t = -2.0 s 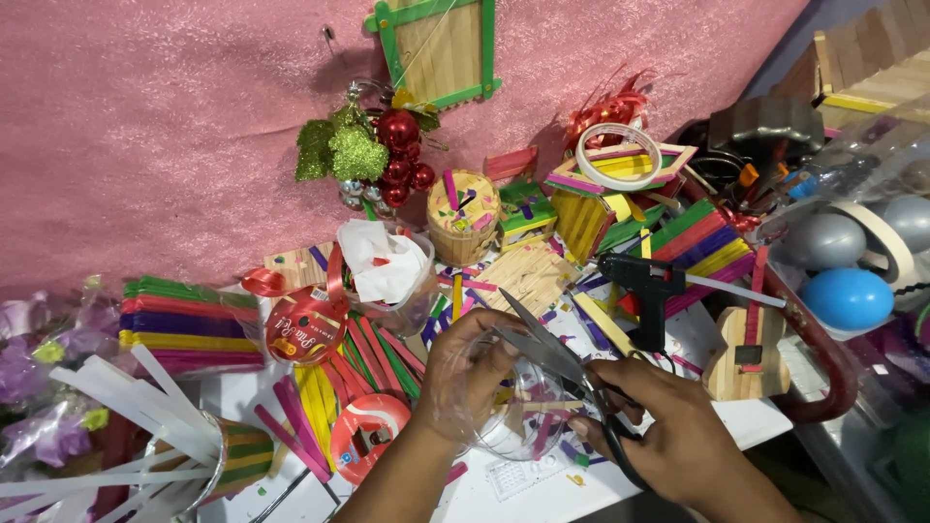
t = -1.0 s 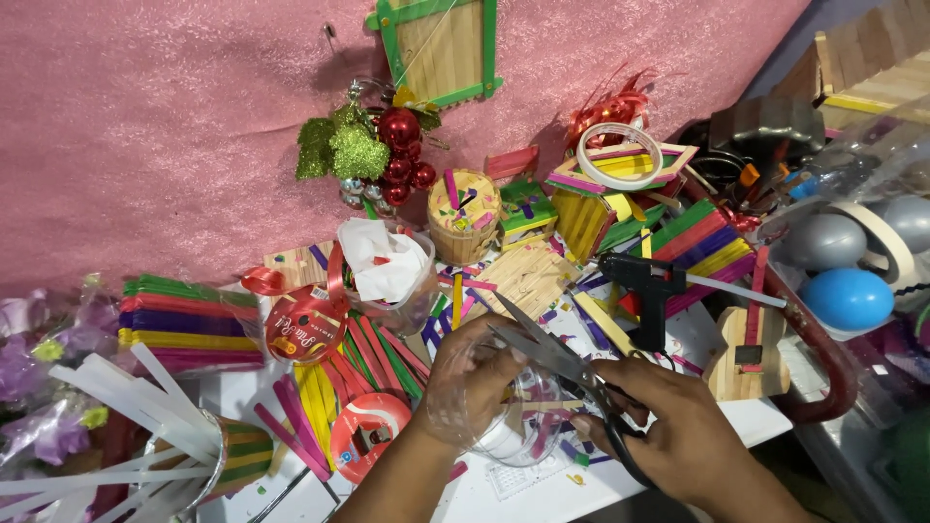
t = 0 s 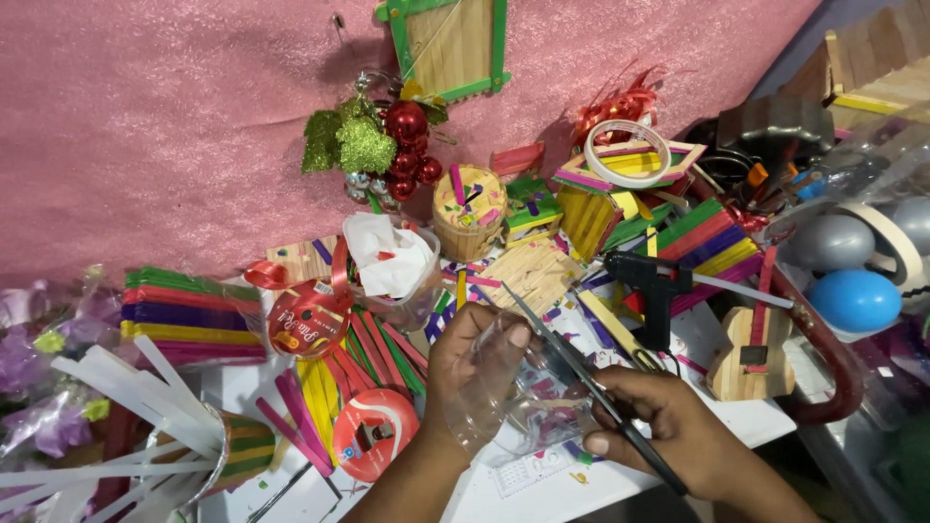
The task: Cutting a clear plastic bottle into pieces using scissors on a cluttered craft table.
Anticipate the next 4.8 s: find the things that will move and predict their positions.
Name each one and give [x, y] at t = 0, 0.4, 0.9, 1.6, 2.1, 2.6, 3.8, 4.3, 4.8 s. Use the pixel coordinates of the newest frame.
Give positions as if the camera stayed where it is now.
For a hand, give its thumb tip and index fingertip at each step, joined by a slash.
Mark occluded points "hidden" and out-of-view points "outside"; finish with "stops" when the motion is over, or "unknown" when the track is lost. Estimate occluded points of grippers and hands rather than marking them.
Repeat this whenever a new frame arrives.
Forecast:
left hand: [526, 332]/[519, 338] [529, 339]/[519, 341] [537, 347]/[536, 353] [524, 342]/[525, 333] [534, 350]/[533, 339] [523, 341]/[516, 331] [524, 342]/[518, 329] [536, 349]/[535, 338] [543, 358]/[534, 339]
right hand: [587, 440]/[568, 397] [583, 434]/[572, 383] [583, 431]/[587, 376] [585, 424]/[591, 373] [590, 427]/[599, 373] [591, 422]/[602, 366] [592, 424]/[602, 361] stops

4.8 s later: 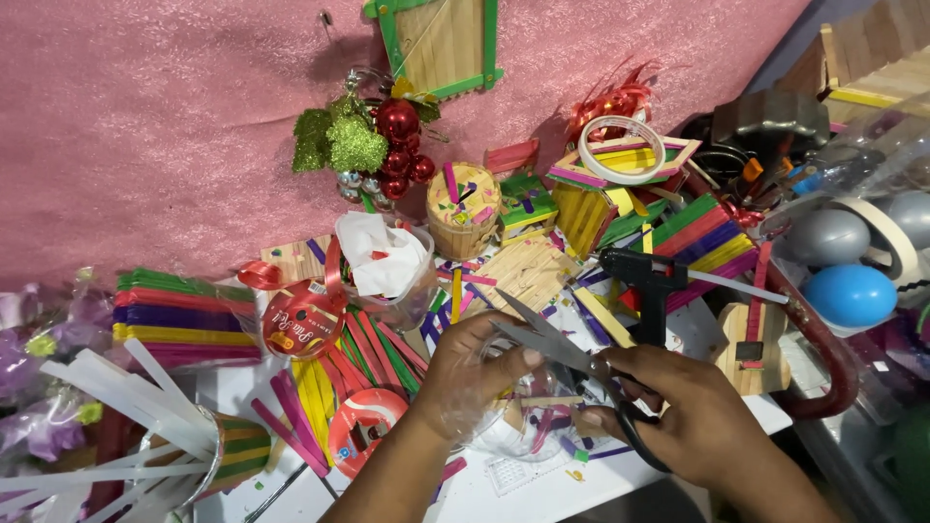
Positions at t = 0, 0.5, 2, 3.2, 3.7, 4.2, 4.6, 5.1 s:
large black-handled scissors: [594, 369] [593, 365] [594, 365] [595, 363] [598, 367] [606, 331] [608, 358] [589, 371]
clear plastic bottle bottom: [490, 386] [487, 378] [493, 380] [495, 378] [493, 382] [503, 361] [486, 376] [488, 385]
left hand: [539, 355]/[530, 336] [521, 336]/[517, 326] [528, 338]/[514, 341] [533, 343]/[532, 338] [547, 352]/[548, 355] [539, 349]/[537, 316] [508, 319]/[511, 321] [514, 329]/[516, 324]
right hand: [597, 419]/[599, 362] [593, 421]/[602, 359] [600, 412]/[601, 355] [597, 420]/[601, 361] [601, 418]/[600, 359] [605, 389]/[613, 333] [599, 412]/[592, 357] [586, 433]/[591, 367]

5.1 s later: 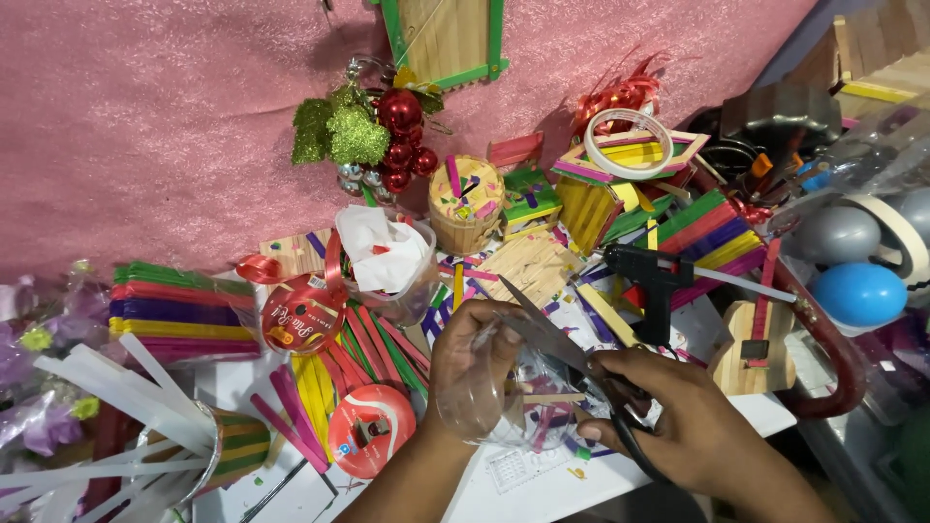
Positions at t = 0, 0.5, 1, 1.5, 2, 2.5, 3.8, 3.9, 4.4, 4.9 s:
large black-handled scissors: [591, 369] [595, 369] [598, 369] [608, 338] [565, 333] [553, 346] stops
clear plastic bottle bottom: [490, 384] [485, 383] [488, 388] [491, 369] [473, 338] [478, 295] [512, 338] [512, 340] [536, 340] [532, 333]
thin clear plastic strip: [530, 447] [528, 457] [525, 467] hidden hidden hidden hidden hidden hidden hidden
left hand: [517, 327]/[519, 321] [515, 336]/[516, 335] [532, 346]/[546, 342] [513, 319]/[520, 299] [486, 311]/[485, 273] [441, 306]/[439, 252] [498, 345]/[492, 269] [489, 343]/[495, 268] [535, 419]/[490, 284] [545, 411]/[502, 297]
right hand: [589, 431]/[594, 365] [590, 430]/[599, 363] [597, 421]/[601, 358] [599, 384]/[617, 331] [590, 372]/[601, 341] [589, 368]/[588, 326] [551, 388]/[534, 262] [552, 399]/[539, 262] [576, 384]/[575, 271] [575, 376]/[567, 282]

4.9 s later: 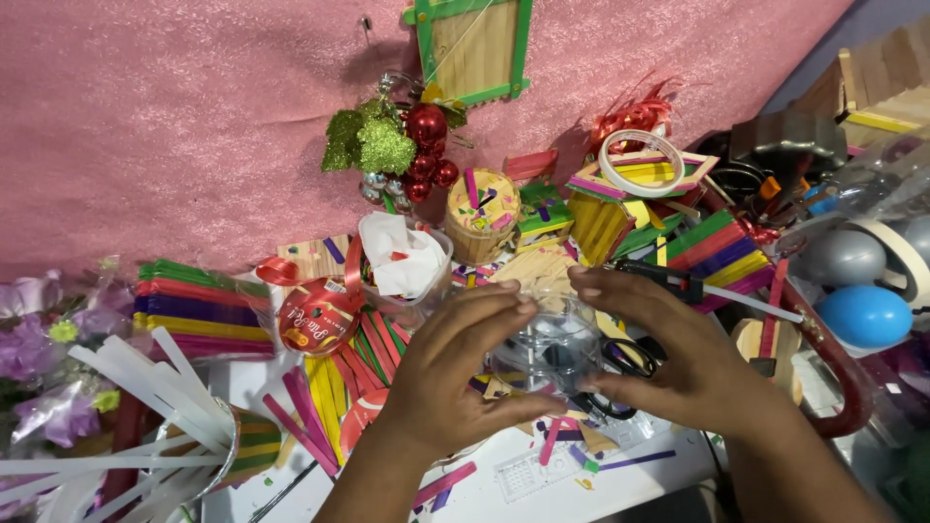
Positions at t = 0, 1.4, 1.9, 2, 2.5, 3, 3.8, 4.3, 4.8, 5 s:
clear plastic bottle bottom: [549, 341] [268, 258] [322, 246] [322, 244] [325, 243] [450, 283] [496, 313] [461, 350] [509, 316] [468, 328]
white tissue: [400, 256] [384, 238] [428, 254] [422, 253] [407, 289] [513, 277] [499, 317] [474, 353] [501, 322] [468, 330]
left hand: [561, 418]/[524, 304] [283, 297]/[243, 250] [310, 291]/[306, 228] [308, 291]/[305, 229] [301, 297]/[298, 228] [454, 335]/[396, 230] [431, 365]/[385, 225] [438, 372]/[408, 236] [444, 372]/[417, 235] [465, 345]/[415, 234]
right hand: [589, 385]/[584, 294] [410, 248]/[400, 242] [425, 213]/[420, 208] [422, 221]/[418, 212] [460, 254]/[446, 228] [546, 308]/[528, 284] [499, 387]/[480, 329] [498, 418]/[482, 345] [493, 372]/[465, 320] [481, 411]/[458, 343]

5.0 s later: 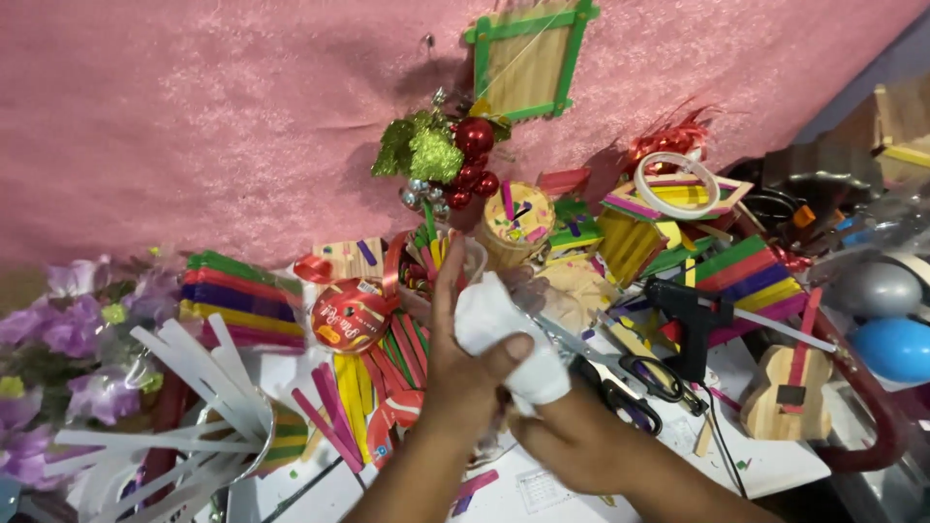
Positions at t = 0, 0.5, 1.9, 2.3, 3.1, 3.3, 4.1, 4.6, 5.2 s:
clear plastic bottle bottom: [514, 334] [506, 349] [508, 328] [545, 327] [548, 343] [544, 363] [536, 353] [540, 331] [575, 367]
white tissue: [507, 337] [501, 354] [539, 373] [598, 303] [557, 312] [540, 316] [523, 335] [544, 290] [554, 312]
left hand: [517, 349]/[461, 242] [496, 364]/[432, 235] [473, 322]/[441, 237] [553, 365]/[507, 289] [575, 397]/[587, 371] [558, 383]/[574, 341] [552, 386]/[565, 321] [583, 395]/[588, 365] [605, 423]/[628, 394]
right hand: [516, 418]/[494, 349] [523, 447]/[488, 364] [569, 394]/[548, 366] [610, 351]/[595, 315] [570, 383]/[548, 316] [551, 390]/[541, 314] [538, 398]/[524, 335] [564, 336]/[559, 316] [592, 333]/[585, 350]

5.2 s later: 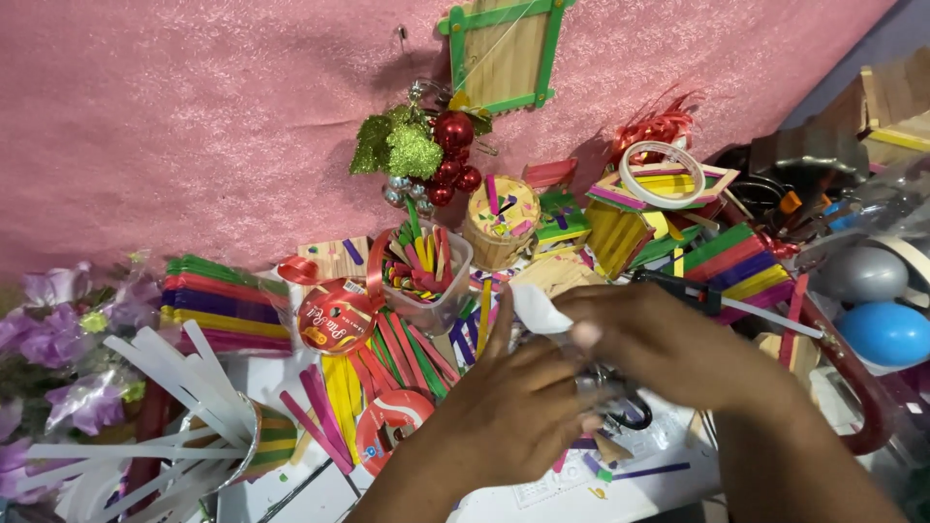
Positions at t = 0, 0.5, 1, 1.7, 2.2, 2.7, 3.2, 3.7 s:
clear plastic bottle bottom: [559, 363] [494, 323] [318, 306] [266, 297] [275, 282] [497, 315] [543, 320] [590, 337]
white tissue: [538, 308] [546, 309] [480, 231] [423, 242] [411, 241] [441, 249] stops
left hand: [589, 419]/[613, 389] [563, 363]/[573, 307] [367, 350]/[351, 263] [303, 336]/[320, 255] [318, 329]/[338, 257] [555, 351]/[537, 347] [587, 365]/[579, 364] [600, 389]/[607, 376]
right hand: [575, 328]/[569, 346] [596, 273]/[495, 274] [502, 262]/[502, 247] [435, 312]/[434, 295] [430, 310]/[438, 281] [695, 323]/[682, 256] unknown

